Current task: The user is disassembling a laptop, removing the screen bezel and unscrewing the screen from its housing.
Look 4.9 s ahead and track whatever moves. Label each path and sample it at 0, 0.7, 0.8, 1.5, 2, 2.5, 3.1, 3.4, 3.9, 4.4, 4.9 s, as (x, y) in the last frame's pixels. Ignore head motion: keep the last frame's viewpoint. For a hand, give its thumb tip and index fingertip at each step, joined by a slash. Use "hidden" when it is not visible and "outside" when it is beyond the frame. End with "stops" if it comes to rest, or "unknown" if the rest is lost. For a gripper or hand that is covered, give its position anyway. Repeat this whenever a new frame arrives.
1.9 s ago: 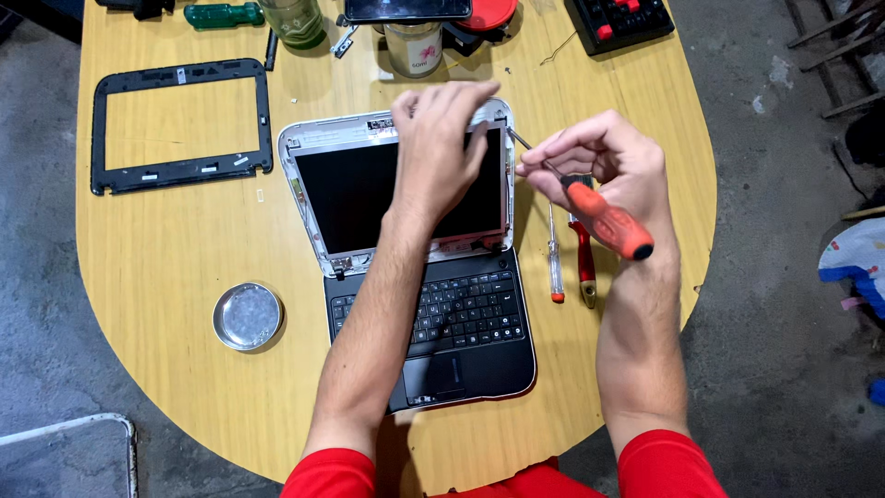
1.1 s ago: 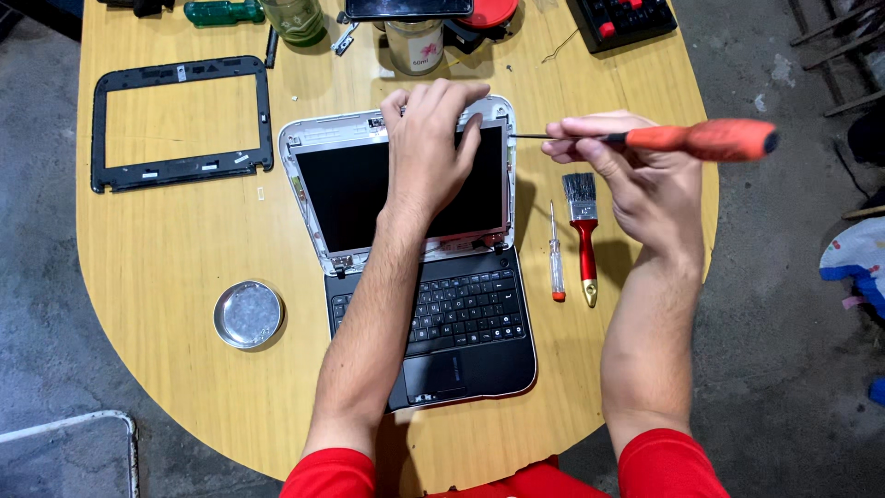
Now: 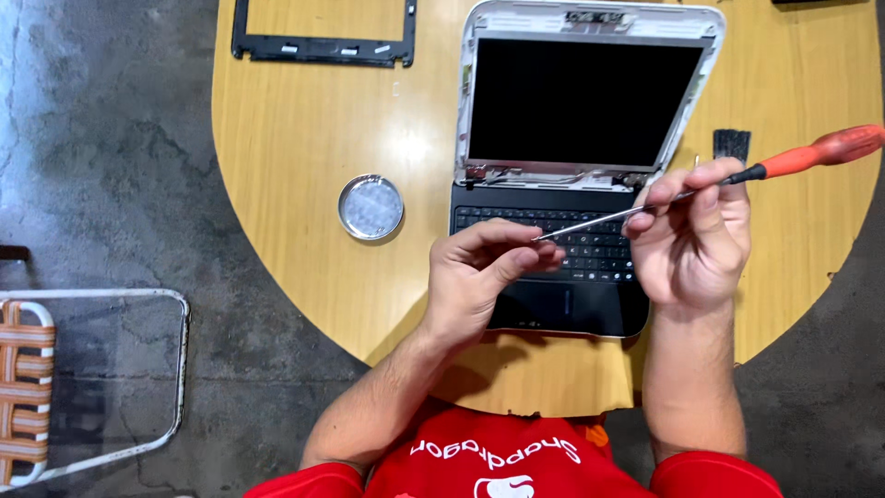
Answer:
orange-handled screwdriver: (733, 178) (671, 198) (664, 198) (617, 210) (620, 210) (628, 218) (453, 272) (452, 262) (448, 257) (450, 258) (456, 250)
tiny metal screw: (534, 239) (490, 246) hidden hidden hidden hidden hidden hidden hidden hidden hidden
left hand: (535, 253)/(539, 234) (473, 256)/(472, 252) (453, 246)/(452, 245) (361, 194)/(354, 196) (355, 202)/(337, 164) (359, 192)/(351, 173) (475, 343)/(479, 314) (466, 317)/(464, 298) (464, 311)/(458, 288) (467, 310)/(461, 287) (453, 263)/(466, 250)
right hand: (707, 190)/(698, 182) (643, 207)/(636, 199) (638, 208)/(630, 201) (598, 217)/(586, 210) (601, 218)/(590, 211) (596, 224)/(584, 218) (443, 244)/(432, 232) (445, 236)/(437, 226) (440, 231)/(432, 222) (444, 231)/(434, 222) (448, 220)/(430, 205)

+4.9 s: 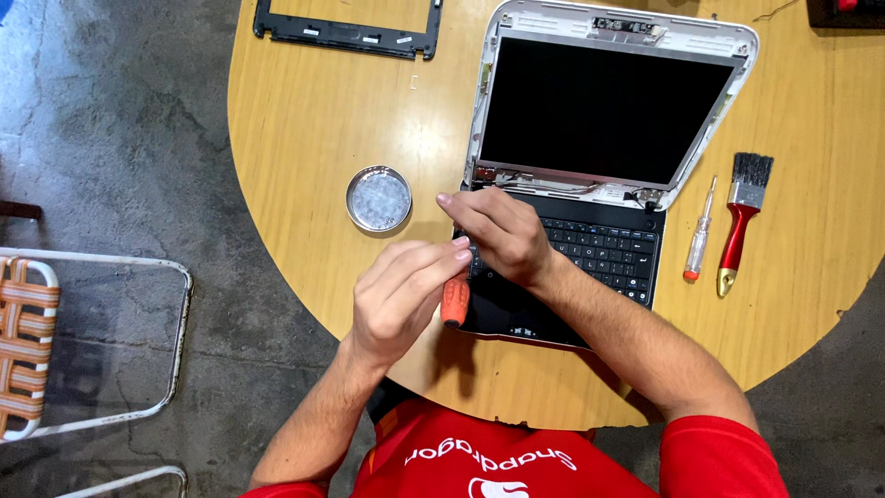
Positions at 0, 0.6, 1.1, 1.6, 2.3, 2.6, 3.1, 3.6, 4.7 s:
orange-handled screwdriver: (459, 252) (456, 247) (457, 253) (465, 245) (595, 161) (586, 154) (586, 151) (575, 150) (569, 148)
left hand: (454, 265)/(469, 254) (469, 233)/(469, 226) (471, 223)/(466, 227) (471, 211)/(481, 215) (448, 225)/(446, 215) (457, 214)/(453, 200) (453, 200)/(446, 195) (373, 197)/(371, 195) (373, 190)/(363, 161)
right hand: (454, 221)/(437, 204) (458, 234)/(452, 206) (461, 233)/(453, 207) (469, 218)/(453, 188) (528, 171)/(522, 172) (542, 159)/(548, 155) (540, 161)/(548, 153) (533, 162)/(538, 153) (526, 164)/(529, 154)

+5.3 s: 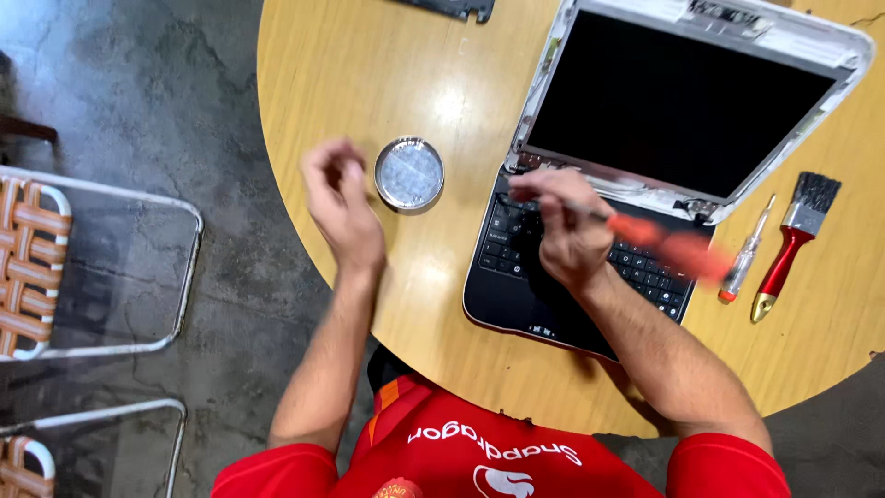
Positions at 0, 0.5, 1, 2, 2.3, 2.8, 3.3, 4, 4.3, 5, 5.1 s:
orange-handled screwdriver: (608, 221) (570, 228) (482, 142) (529, 92) (529, 81) (549, 71) (558, 68) (574, 53) (543, 76) (508, 104) (504, 99)
tiny metal screw: hidden hidden (599, 0) (599, 0) (599, 0) (599, 0) (599, 0) (599, 0) (599, 0) (590, 8) (584, 11)
left hand: (355, 165)/(351, 140) (613, 303)/(618, 274) (487, 195)/(446, 161) (531, 132)/(517, 77) (557, 108)/(530, 82) (607, 89)/(527, 92) (570, 72)/(588, 33) (608, 76)/(563, 59) (605, 78)/(522, 70) (556, 70)/(563, 72) (567, 70)/(550, 70)
right hand: (549, 194)/(538, 179) (557, 157)/(564, 118) (482, 96)/(513, 85) (518, 61)/(530, 62) (529, 58)/(543, 39) (577, 17)/outside (592, 19)/(579, 27) (549, 47)/outside (534, 24)/outside (557, 23)/(585, 15) (557, 26)/(587, 15)

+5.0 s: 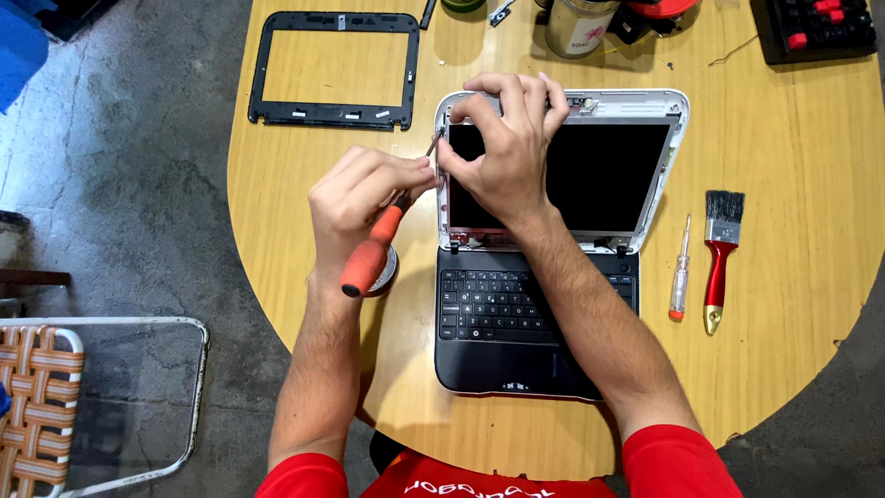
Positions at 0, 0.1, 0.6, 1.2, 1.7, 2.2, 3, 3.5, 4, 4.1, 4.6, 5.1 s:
orange-handled screwdriver: (398, 208) (397, 204) (388, 208) (373, 207) (269, 297) (200, 376) (199, 388) (178, 410) (179, 420) (184, 420) (198, 419) (202, 421)
tiny metal screw: (442, 129) (441, 130) (438, 128) (433, 124) (372, 199) (319, 277) (338, 283) hidden hidden hidden hidden hidden
left hand: (429, 176)/(435, 177) (439, 173)/(426, 176) (445, 162)/(411, 180) (415, 184)/(406, 177) (326, 263)/(309, 261) (264, 336)/(242, 342) (261, 350)/(241, 355) (236, 369)/(221, 372) (229, 383)/(218, 385) (233, 381)/(222, 384) (249, 383)/(237, 385) (254, 387)/(241, 388)
right hand: (440, 132)/(456, 124) (441, 134)/(459, 123) (434, 132)/(441, 135) (462, 140)/(449, 111) (387, 219)/(387, 183) (337, 278)/(344, 254) (337, 287)/(339, 276) (362, 256)/(362, 251) (352, 239)/(361, 242) (356, 236)/(356, 239) (371, 238)/(352, 226) (367, 243)/(361, 230)

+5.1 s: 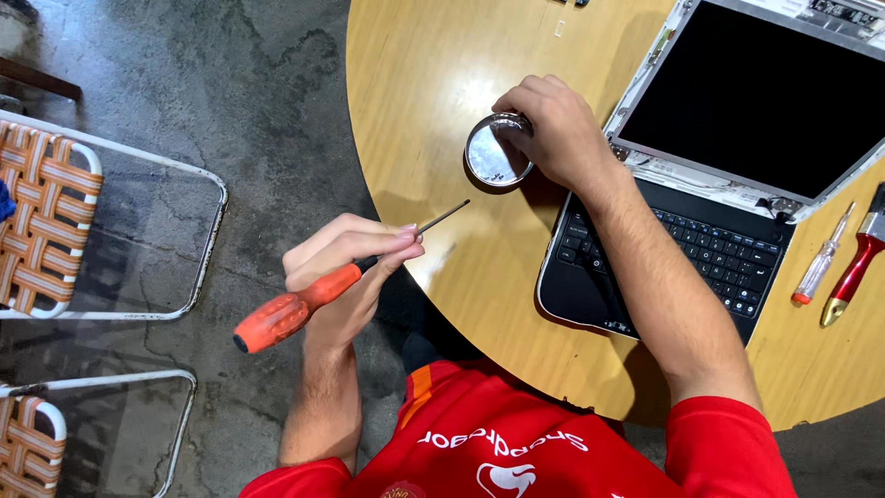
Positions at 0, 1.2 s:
orange-handled screwdriver: (362, 266) (733, 374)
left hand: (421, 246)/(411, 242) (694, 374)/(700, 366)
right hand: (502, 131)/(501, 113) (717, 383)/(729, 362)

